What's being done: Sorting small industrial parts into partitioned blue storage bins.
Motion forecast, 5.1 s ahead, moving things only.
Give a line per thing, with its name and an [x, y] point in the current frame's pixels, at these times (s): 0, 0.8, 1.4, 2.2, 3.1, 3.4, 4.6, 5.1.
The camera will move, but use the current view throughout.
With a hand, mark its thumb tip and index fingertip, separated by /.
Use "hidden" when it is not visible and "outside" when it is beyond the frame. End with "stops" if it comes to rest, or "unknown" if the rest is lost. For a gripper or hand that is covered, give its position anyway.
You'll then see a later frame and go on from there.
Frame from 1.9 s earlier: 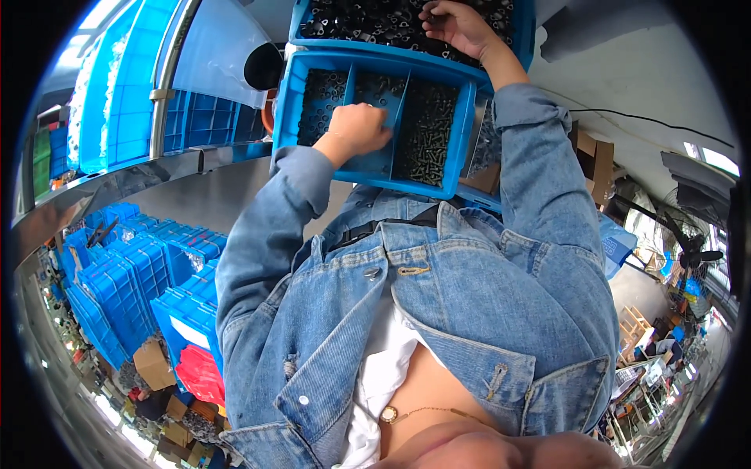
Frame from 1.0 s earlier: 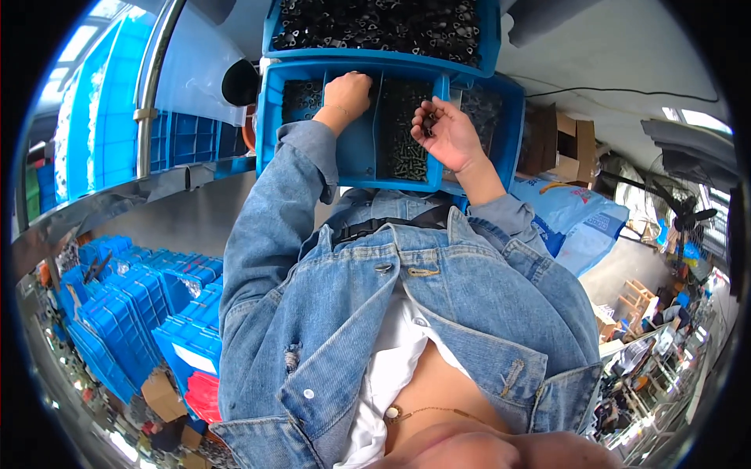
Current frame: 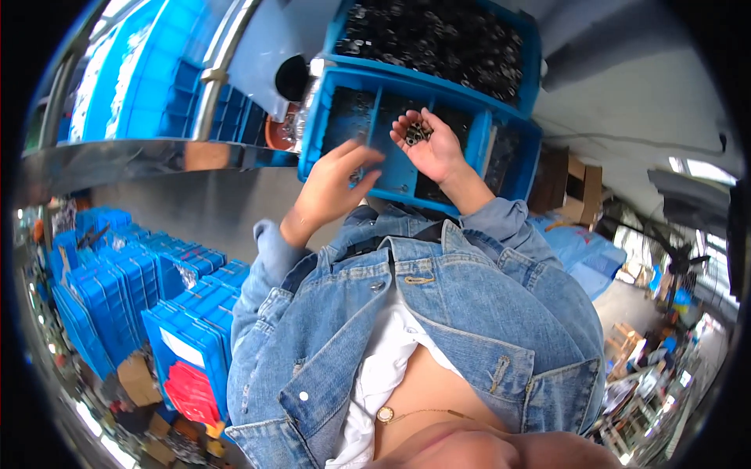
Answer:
left hand: [374, 177]/[381, 159] [298, 190]/[298, 157] [399, 126]/[400, 124] [400, 120]/[401, 112] [392, 118]/[388, 118] [392, 102]/[396, 113] [411, 167]/[407, 154] [424, 163]/[421, 150]
right hand: [424, 109]/[410, 112] [468, 116]/[463, 101] [458, 172]/[455, 171] [459, 164]/[457, 162] [437, 157]/[435, 155] [440, 151]/[437, 151] [455, 35]/[467, 38] [447, 129]/[428, 127]

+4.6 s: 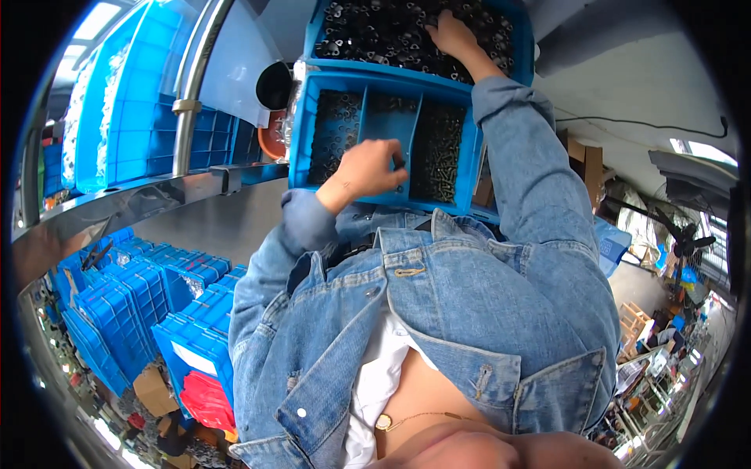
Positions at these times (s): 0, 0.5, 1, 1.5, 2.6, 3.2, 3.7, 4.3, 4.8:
handful of small dark metal parts: hidden [422, 143] [398, 136] hidden hidden hidden hidden hidden hidden
left hand: [397, 170]/[391, 157] [406, 167]/[402, 154] [358, 184]/[362, 168] [292, 204]/[285, 168] [376, 114]/[375, 111] [332, 150]/[334, 147] [320, 166]/[320, 165] [366, 154]/[370, 162] [387, 181]/[384, 177]
right hand: [429, 25]/[442, 25] [429, 127]/[409, 127] [401, 118]/[388, 122] [257, 61]/[256, 53] [423, 176]/[419, 170] [428, 161]/[425, 161] [420, 171]/[419, 170] [418, 176]/[420, 173] [467, 81]/[452, 84]

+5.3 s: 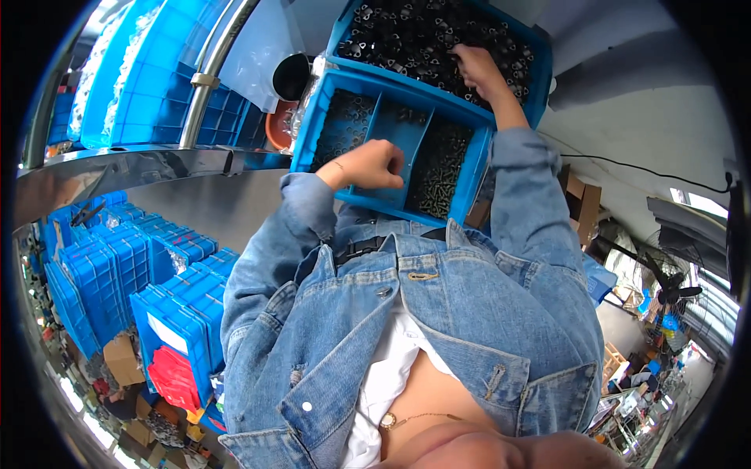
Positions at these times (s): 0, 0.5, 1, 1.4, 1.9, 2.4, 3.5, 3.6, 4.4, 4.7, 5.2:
handful of small dark metal parts: [463, 142] [447, 167] [428, 166] hidden hidden hidden hidden hidden hidden hidden hidden
left hand: [397, 183]/[391, 175] [449, 172]/[454, 164] [352, 196]/[355, 184] [290, 194]/[289, 164] [288, 198]/[287, 171] [350, 151]/[352, 150] [343, 124]/[343, 122] [344, 130]/[345, 128] [274, 380]/[273, 379] [281, 409]/[271, 400] [291, 414]/[281, 407]
right hand: [452, 47]/[455, 60] [451, 147]/[435, 138] [437, 145]/[418, 144] [303, 41]/[307, 43] [439, 143]/[443, 131] [431, 188]/[427, 167] [447, 140]/[435, 141] [451, 137]/[439, 143] [277, 343]/[293, 350] [274, 346]/[286, 353] [272, 352]/[280, 354]

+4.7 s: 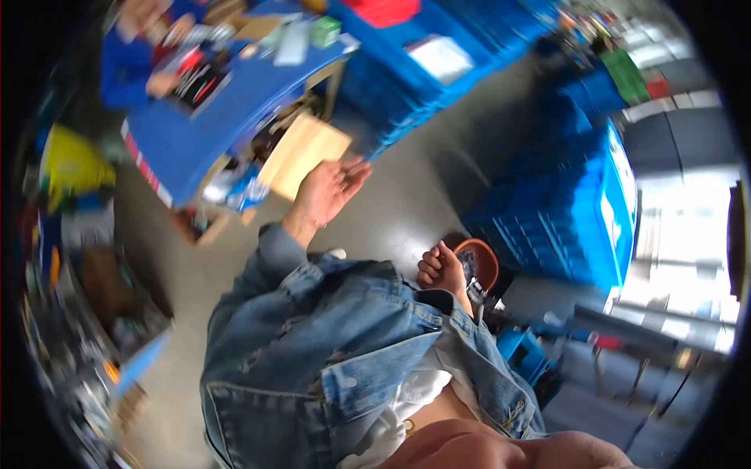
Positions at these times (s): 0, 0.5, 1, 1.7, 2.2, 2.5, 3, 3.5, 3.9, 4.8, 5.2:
left hand: [337, 162]/[360, 161] [322, 172]/[337, 162] [361, 194]/[373, 192] [387, 206]/[397, 206] [407, 220]/[415, 223] [421, 239]/[426, 244] [411, 305]/[408, 302] [423, 341]/[421, 337] [446, 372]/[442, 370] [498, 371]/[496, 368] [492, 375]/[492, 369]
right hand: [439, 243]/[434, 257] [426, 227]/[425, 239] [424, 224]/[422, 235] [434, 234]/[430, 245] [443, 247]/[438, 257] [449, 262]/[444, 271] [458, 303]/[452, 307] [465, 346]/[459, 350] [484, 382]/[475, 387] [511, 420]/[506, 417] [496, 417]/[501, 413]

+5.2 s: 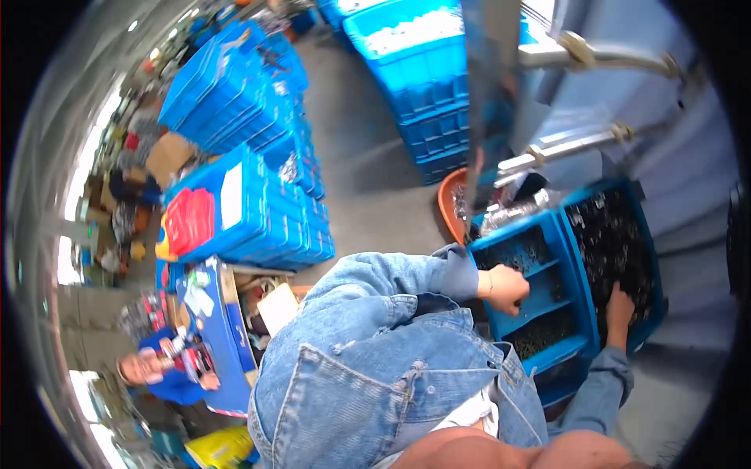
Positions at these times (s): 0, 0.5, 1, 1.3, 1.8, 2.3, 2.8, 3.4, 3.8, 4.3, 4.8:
handful of small dark metal parts: hidden [569, 323] [557, 322] [550, 322] hidden hidden hidden hidden hidden hidden hidden
left hand: [511, 307]/[508, 299] [512, 319]/[513, 309] [531, 357]/[537, 355] [489, 313]/[497, 310] [440, 243]/[470, 229] [444, 216]/[449, 220] [495, 244]/[502, 243] [498, 238]/[498, 234] [491, 224]/[494, 222] [512, 249]/[515, 250] [497, 250]/[499, 249]
right hand: [615, 292]/[617, 280] [579, 307]/[572, 309] [549, 341]/[543, 330] [566, 311]/[556, 306] [543, 187]/[550, 180] [500, 320]/[522, 311] [506, 316]/[511, 312] [518, 323]/[522, 316] [547, 353]/[550, 341] [552, 357]/[551, 350] [522, 339]/[527, 338]

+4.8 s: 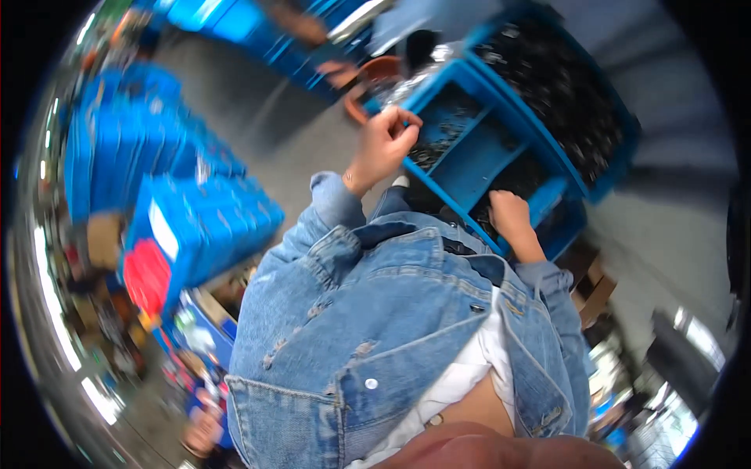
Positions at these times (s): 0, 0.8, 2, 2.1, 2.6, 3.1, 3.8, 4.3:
left hand: [408, 128]/[410, 126] [300, 289]/[300, 288] [292, 236]/[295, 240] [296, 224]/[298, 226] [308, 199]/[310, 204] [302, 185]/[303, 188] [269, 184]/[271, 187] [204, 202]/[216, 200]
right hand: [492, 207]/[496, 205] [503, 158]/[506, 161] [291, 201]/[298, 210] [306, 183]/[314, 194] [365, 153]/[370, 156] [378, 144]/[383, 144] [272, 142]/[276, 148] [204, 203]/[205, 205]

